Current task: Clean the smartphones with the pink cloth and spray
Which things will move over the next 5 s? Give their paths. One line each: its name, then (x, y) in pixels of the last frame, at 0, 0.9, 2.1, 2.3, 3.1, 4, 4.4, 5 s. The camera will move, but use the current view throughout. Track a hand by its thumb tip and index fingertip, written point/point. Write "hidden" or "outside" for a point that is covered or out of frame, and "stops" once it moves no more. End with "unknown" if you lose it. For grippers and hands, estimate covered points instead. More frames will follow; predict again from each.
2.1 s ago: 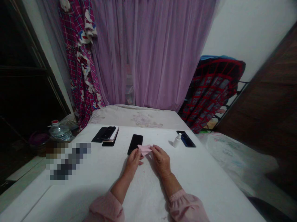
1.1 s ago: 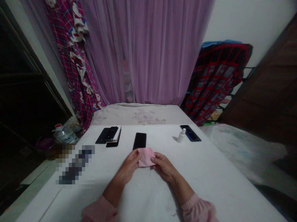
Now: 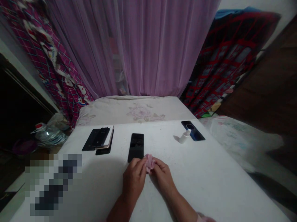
pink cloth: (149, 163) (146, 162) (148, 153) (146, 152) (145, 155) (143, 157) (144, 158) (144, 137)
left hand: (146, 166)/(147, 158) (144, 157)/(141, 153) (140, 147)/(144, 144) (138, 144)/(140, 141) (141, 149)/(143, 150) (141, 163)/(144, 162) (138, 152)/(140, 154) (137, 154)/(131, 142)
right hand: (150, 161)/(146, 159) (150, 159)/(150, 154) (156, 147)/(155, 139) (149, 145)/(148, 138) (149, 149)/(145, 140) (148, 161)/(145, 159) (148, 153)/(146, 156) (149, 141)/(143, 137)

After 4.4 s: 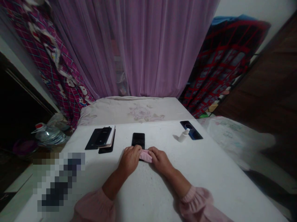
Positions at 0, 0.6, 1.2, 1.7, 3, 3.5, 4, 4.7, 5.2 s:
pink cloth: (146, 156) (146, 136) (149, 145) (149, 147) (154, 146) (154, 146) (153, 145) (150, 146) (151, 142)
black smartphone: (138, 145) (138, 147) (142, 150) (143, 150) stops
left hand: (140, 150)/(141, 153) (139, 153)/(132, 141) (138, 165)/(140, 144) (141, 161)/(138, 145) stops
right hand: (149, 151)/(147, 154) (150, 140)/(145, 136) (149, 151)/(146, 143) (152, 152)/(146, 146) (156, 150)/(151, 145) (156, 149)/(152, 145) (154, 149)/(150, 145) (151, 148)/(148, 145) (153, 144)/(149, 142)

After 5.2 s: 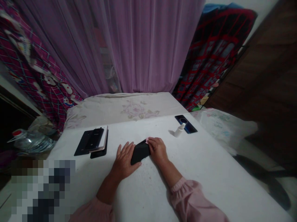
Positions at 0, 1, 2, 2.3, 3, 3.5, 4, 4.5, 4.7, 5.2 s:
pink cloth: (147, 141) (153, 145) (156, 143) (155, 139) (145, 140) (148, 141) (149, 141) stops
black smartphone: (141, 152) (144, 150) (146, 146) stops
left hand: (139, 161)/(136, 146) (141, 159)/(139, 144) (142, 154)/(142, 140) (143, 154)/(142, 140) stops
right hand: (149, 142)/(146, 140) (154, 147)/(150, 145) (158, 145)/(153, 143) (157, 141)/(152, 139) (149, 141)/(144, 139) (150, 142)/(146, 141) (150, 143)/(147, 143) (151, 146)/(147, 141) (151, 151)/(148, 141) (151, 154)/(149, 142)

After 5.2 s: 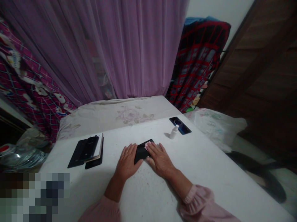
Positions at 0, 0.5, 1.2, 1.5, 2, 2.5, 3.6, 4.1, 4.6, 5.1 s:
right hand: (148, 159)/(145, 147) (148, 154)/(147, 143) (151, 156)/(150, 145) (149, 151)/(147, 140) (150, 154)/(149, 143) (153, 157)/(150, 146) (146, 149)/(146, 140) (149, 152)/(148, 143) stops

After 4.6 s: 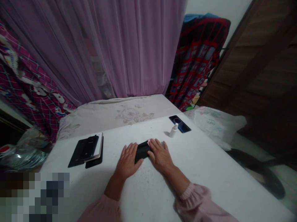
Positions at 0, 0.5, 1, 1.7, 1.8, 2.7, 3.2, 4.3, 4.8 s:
pink cloth: (149, 142) (150, 142) (151, 142) (149, 148) (148, 149) (149, 151) (152, 150) (150, 141) (153, 145)
right hand: (148, 151)/(148, 142) (150, 152)/(149, 142) (150, 152)/(149, 143) (148, 161)/(146, 148) (148, 164)/(146, 150) (147, 167)/(147, 152) (148, 165)/(150, 150) (149, 151)/(150, 140) (151, 156)/(152, 145)

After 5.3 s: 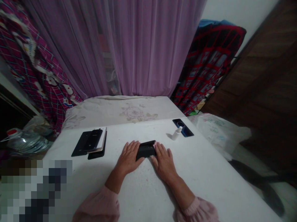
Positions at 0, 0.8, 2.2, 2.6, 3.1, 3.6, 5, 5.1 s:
pink cloth: (155, 145) (156, 147) (152, 140) (156, 148) (153, 142) (153, 142) (157, 149) (156, 148)
right hand: (153, 156)/(154, 144) (154, 159)/(155, 146) (150, 149)/(151, 138) (154, 159)/(155, 147) (151, 153)/(153, 142) (151, 151)/(152, 141) (155, 162)/(156, 149) (154, 161)/(155, 148)

